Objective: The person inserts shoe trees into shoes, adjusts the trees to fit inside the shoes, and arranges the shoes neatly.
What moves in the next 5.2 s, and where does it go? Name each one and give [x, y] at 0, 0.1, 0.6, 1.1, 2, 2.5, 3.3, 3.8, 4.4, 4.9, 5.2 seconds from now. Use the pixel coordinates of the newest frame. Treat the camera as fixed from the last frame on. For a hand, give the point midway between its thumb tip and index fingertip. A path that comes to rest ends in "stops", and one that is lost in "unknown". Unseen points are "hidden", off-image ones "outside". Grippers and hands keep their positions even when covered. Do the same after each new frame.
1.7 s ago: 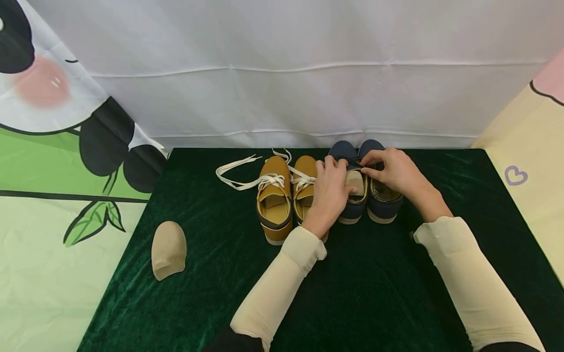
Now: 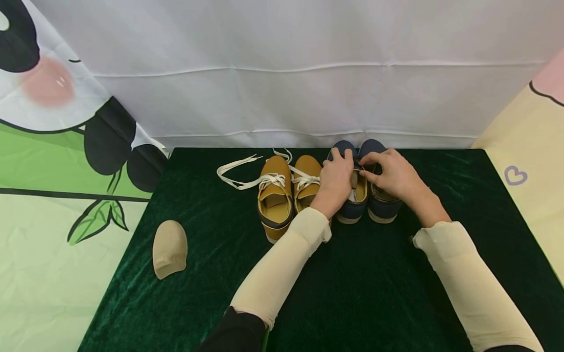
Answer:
left hand: [339, 166] [339, 166] [337, 169] [336, 167] [335, 169] [329, 172] [310, 181] [295, 188] [262, 200] [229, 207] [211, 213]
right hand: [353, 171] [352, 171] [346, 171] [346, 169] [344, 168] [348, 168] [364, 174] [374, 175] stops

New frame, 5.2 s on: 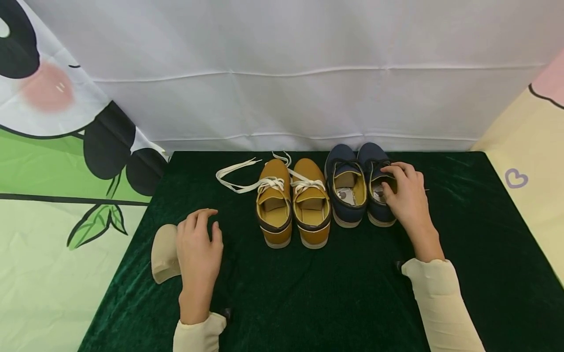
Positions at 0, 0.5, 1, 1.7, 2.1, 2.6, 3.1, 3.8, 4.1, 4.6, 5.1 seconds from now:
beige shoe tree: [166, 252] [166, 252] [168, 245] [169, 246] [166, 243] [174, 233] [194, 224] [222, 215] [237, 212] [263, 206] [295, 201]
left hand: [209, 217] [181, 229] [166, 244] [166, 252] [162, 250] [165, 242] [186, 235] [214, 222] [229, 218] [260, 214] [292, 211]

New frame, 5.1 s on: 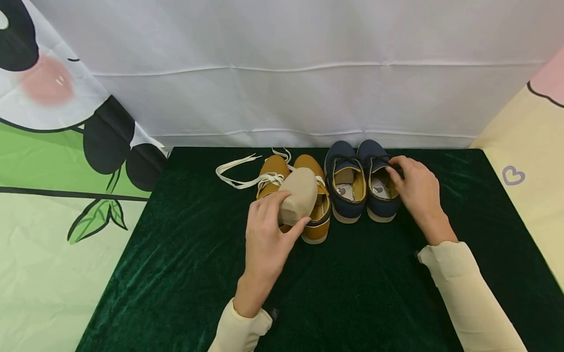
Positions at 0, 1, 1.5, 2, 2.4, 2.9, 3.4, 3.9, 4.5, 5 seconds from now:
beige shoe tree: [298, 195] [357, 194] [375, 194] [383, 193] [390, 189] [395, 186] [399, 188] [395, 185] stops
left hand: [292, 206] [353, 203] [369, 199] [380, 190] [387, 185] [392, 183] [390, 181] [384, 178] stops

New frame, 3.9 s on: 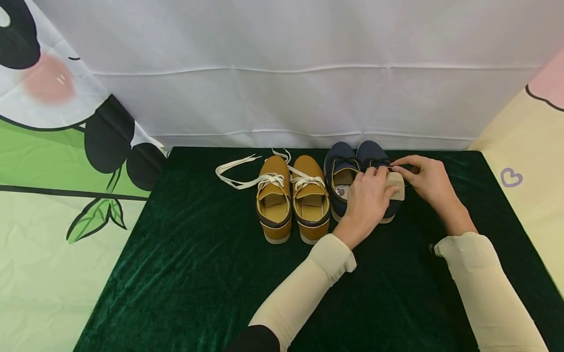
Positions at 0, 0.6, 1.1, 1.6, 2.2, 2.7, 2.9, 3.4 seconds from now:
left hand: [384, 179] [383, 178] [384, 176] [384, 177] [379, 173] [377, 171] stops

